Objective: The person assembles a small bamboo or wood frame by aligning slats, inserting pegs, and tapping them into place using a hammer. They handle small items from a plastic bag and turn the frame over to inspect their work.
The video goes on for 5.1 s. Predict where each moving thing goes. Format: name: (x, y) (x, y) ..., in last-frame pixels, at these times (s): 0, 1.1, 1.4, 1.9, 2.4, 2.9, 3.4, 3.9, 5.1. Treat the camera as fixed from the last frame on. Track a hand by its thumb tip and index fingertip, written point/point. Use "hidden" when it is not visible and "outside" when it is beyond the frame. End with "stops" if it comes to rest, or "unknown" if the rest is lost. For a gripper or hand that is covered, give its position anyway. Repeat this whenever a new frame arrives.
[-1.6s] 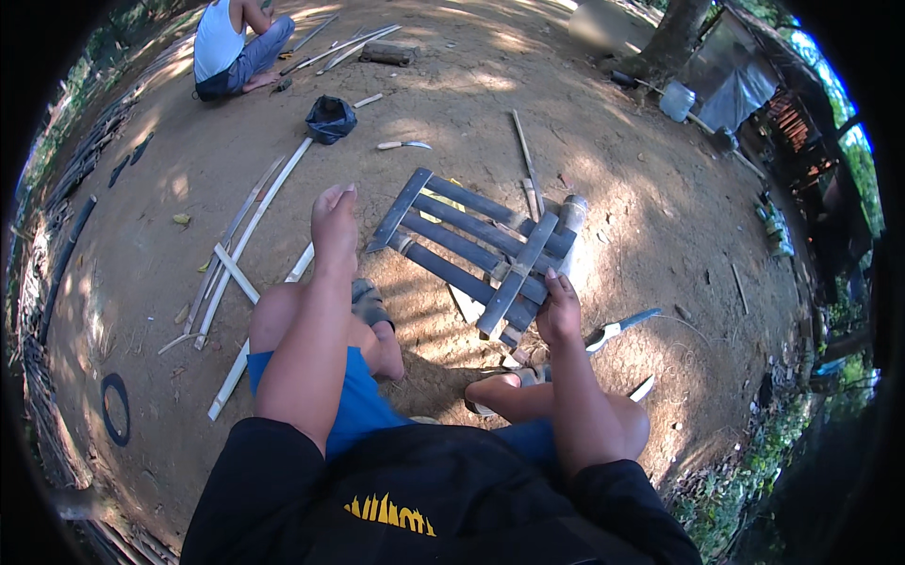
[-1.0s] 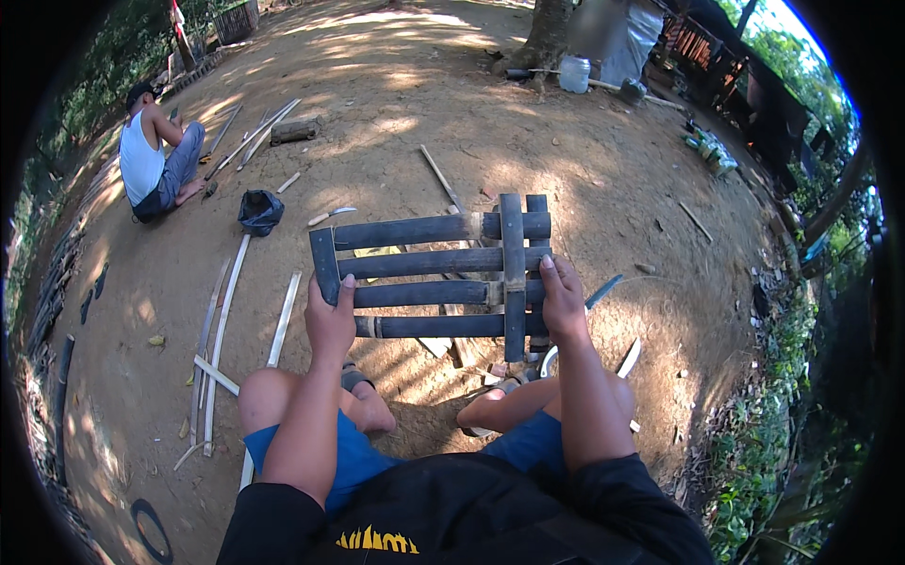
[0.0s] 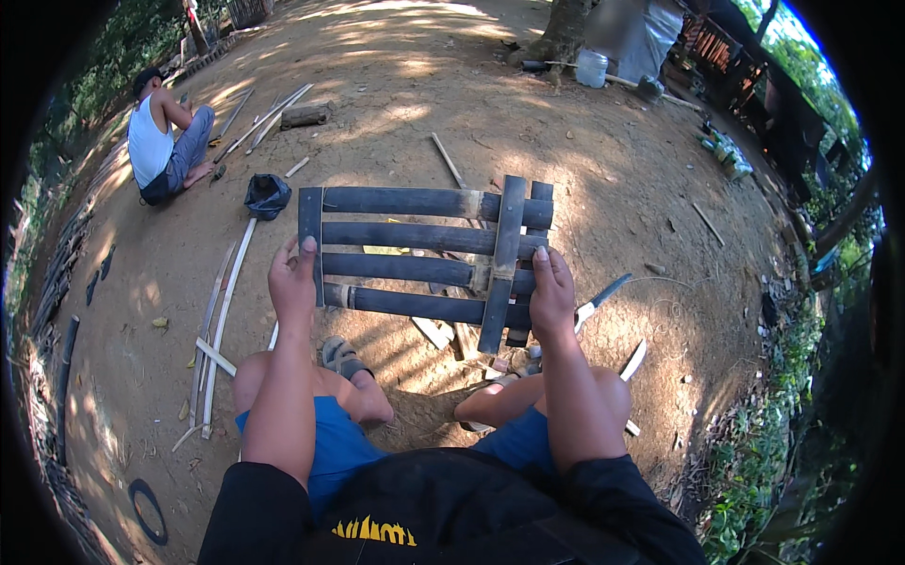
dark bamboo slat frame: (424, 256) (375, 214) (373, 220) (367, 226) (366, 227) (365, 226) (362, 224) (357, 221) (208, 245)
left hand: (302, 240)/(299, 241) (311, 209)/(343, 214) (310, 213)/(343, 217) (302, 217)/(335, 221) (302, 218)/(336, 220) (301, 217)/(335, 220) (290, 221)/(324, 217) (283, 224)/(319, 216) (196, 292)/(200, 272)
right hand: (542, 250)/(522, 250) (499, 266)/(485, 257) (501, 268)/(483, 260) (489, 273)/(475, 269) (485, 272)/(473, 271) (484, 272)/(472, 271) (500, 266)/(492, 259) (493, 271)/(481, 264) (462, 298)/(459, 296)

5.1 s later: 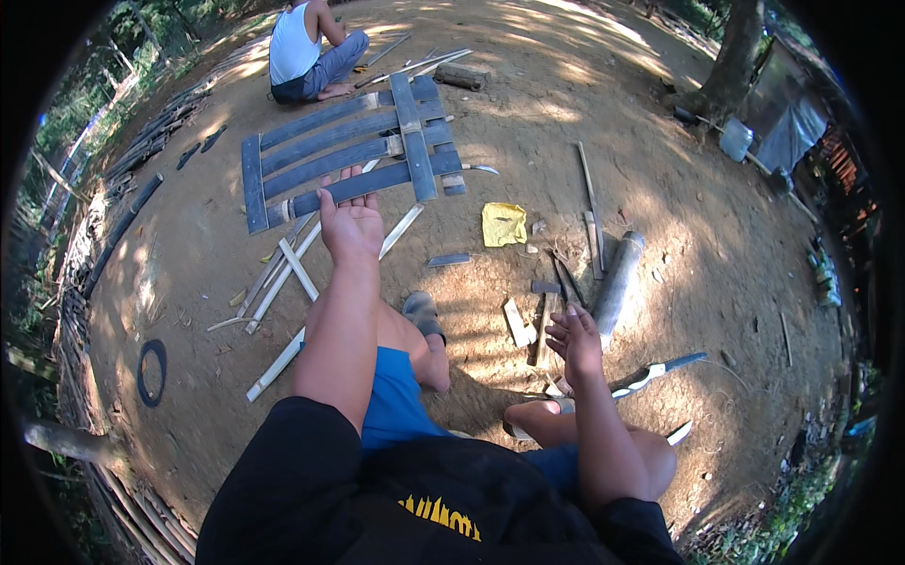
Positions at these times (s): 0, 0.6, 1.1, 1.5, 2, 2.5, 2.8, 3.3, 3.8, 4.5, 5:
dark bamboo slat frame: (348, 153) (359, 137) (373, 120) (373, 96) (396, 237) (437, 246) (443, 247) (450, 242) stops
left hand: (317, 191)/(327, 175) (325, 177)/(337, 161) (327, 158)/(343, 140) (318, 105)/(336, 99) (362, 222)/(371, 232) (409, 225)/(413, 237) (419, 226)/(422, 236) (431, 226)/(418, 225) (434, 256)/(420, 247) (429, 255)/(420, 248) (427, 256)/(417, 249)
right hand: (572, 309)/(566, 305) (557, 319)/(552, 318) (553, 320)/(549, 317) (531, 341)/(538, 337) (548, 393)/(556, 395) (536, 401)/(543, 402) (525, 389)/(532, 391) stops

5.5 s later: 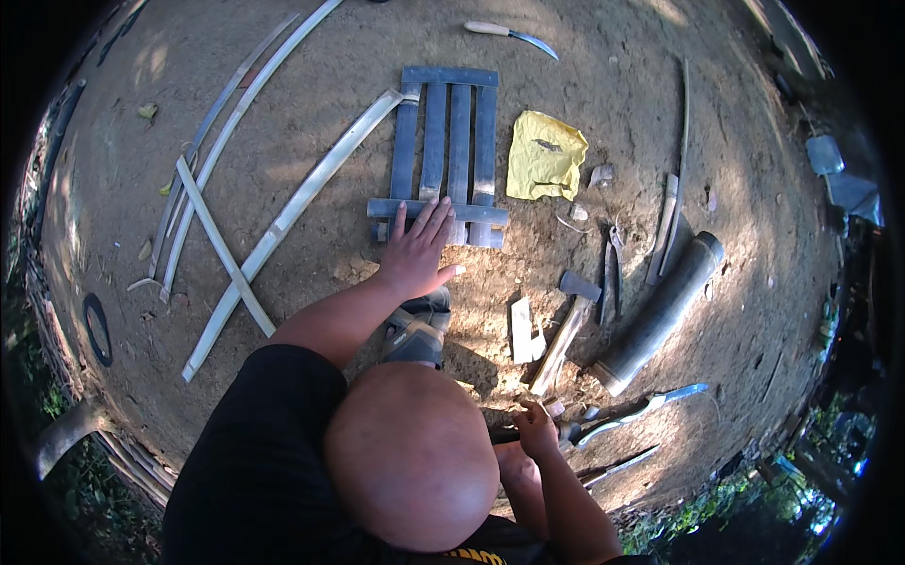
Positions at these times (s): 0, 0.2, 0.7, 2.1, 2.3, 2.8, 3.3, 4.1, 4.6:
black plastic bag: outside outside outside outside outside outside outside (371, 32) (373, 40)
wooden-handled hatchet: (567, 328) (567, 328) (567, 328) (571, 322) (571, 318) (570, 322) (570, 324) (572, 324) (586, 328)
left hand: (456, 267)/(450, 212) (455, 271)/(451, 212) (445, 274)/(449, 209) (440, 260)/(445, 206) (443, 197)/(435, 165) (401, 22)/(392, 4) (391, 27)/(384, 19) (400, 72)/(375, 50) (375, 37)/(374, 39)
right hand: (513, 413)/(522, 404) (506, 411)/(515, 401) (500, 411)/(510, 401) (537, 371)/(556, 359) (541, 364)/(567, 350) (537, 372)/(571, 359) (531, 374)/(575, 354) (539, 371)/(586, 345) (548, 375)/(590, 346)

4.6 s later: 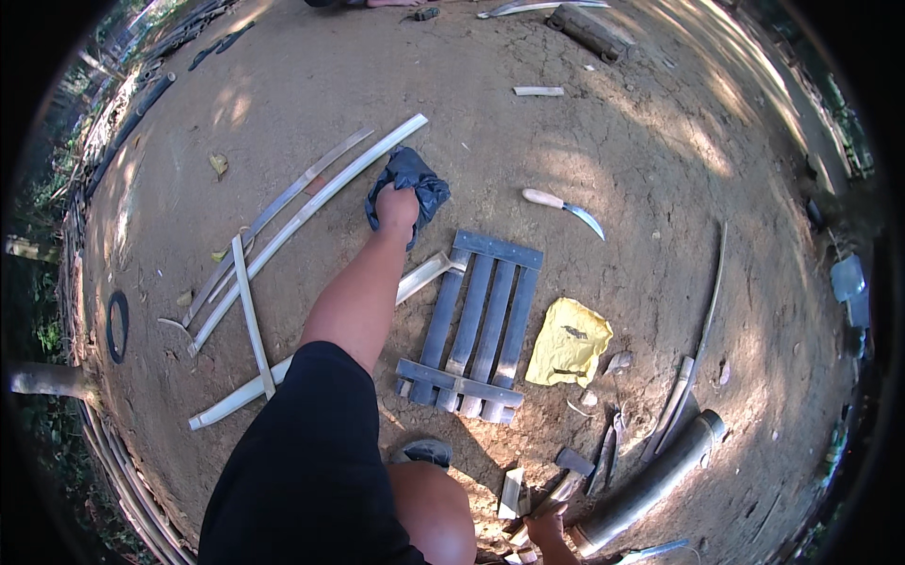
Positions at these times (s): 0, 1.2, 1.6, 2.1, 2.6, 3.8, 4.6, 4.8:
wooden-handled hatchet: (561, 487) (527, 475) (543, 477) (555, 471) (507, 484) (476, 458) (484, 416) (499, 417)
small metal nail: hidden (381, 190) (413, 213) (392, 400) (409, 405) (457, 378) stops
left hand: (413, 185)/(413, 184) (374, 184)/(374, 186) (402, 204)/(400, 205) (387, 393)/(394, 388) (402, 409)/(402, 401) (456, 376)/(457, 373) stops
right hand: (520, 520)/(565, 499) (490, 510)/(536, 492) (505, 509)/(550, 492) (526, 501)/(547, 495) (477, 513)/(493, 503) (455, 499)/(464, 479) (482, 459)/(497, 433) (483, 463)/(500, 437)

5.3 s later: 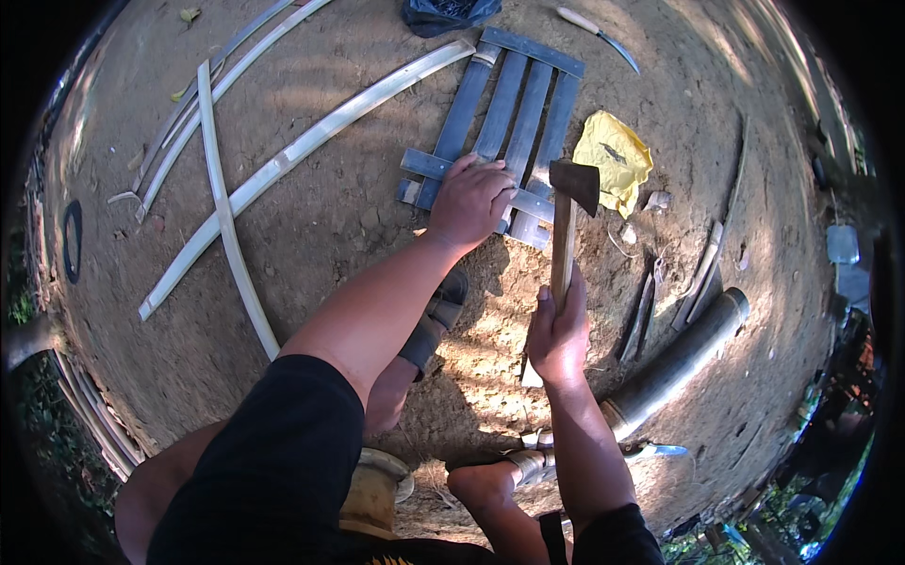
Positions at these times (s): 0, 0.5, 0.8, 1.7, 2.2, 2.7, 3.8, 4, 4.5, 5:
wooden-handled hatchet: (564, 236) (558, 256) (550, 262) (557, 212) (598, 210) (544, 220) (546, 224) (620, 214) (583, 245) (551, 303)
left hand: (512, 194)/(511, 182) (480, 230)/(493, 170) (484, 220)/(495, 163) unknown
right hand: (550, 292)/(573, 259) (535, 305)/(555, 282) (531, 312)/(553, 286) (550, 284)/(576, 239) (558, 279)/(588, 240) (550, 278)/(575, 244) (552, 278)/(578, 251) (565, 274)/(594, 245) (555, 304)/(573, 276) (528, 355)/(550, 331)

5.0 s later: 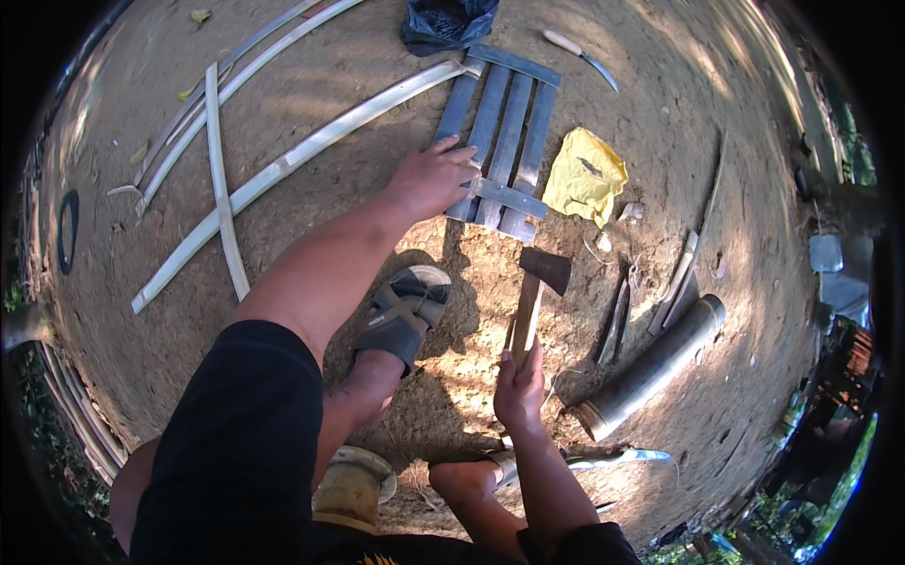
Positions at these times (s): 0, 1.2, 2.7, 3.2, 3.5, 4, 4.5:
wooden-handled hatchet: (530, 307) (534, 222) (563, 260) (564, 243) (593, 227) (561, 233) (572, 227)
left hand: (462, 192)/(472, 174) (469, 193)/(480, 171) (490, 202)/(498, 182) (493, 203)/(503, 182) stops
right hand: (509, 355)/(529, 333) (524, 277)/(545, 244) (540, 313)/(566, 285) (546, 295)/(573, 270) (559, 283)/(585, 255) (554, 285)/(577, 260) (554, 281)/(573, 263)

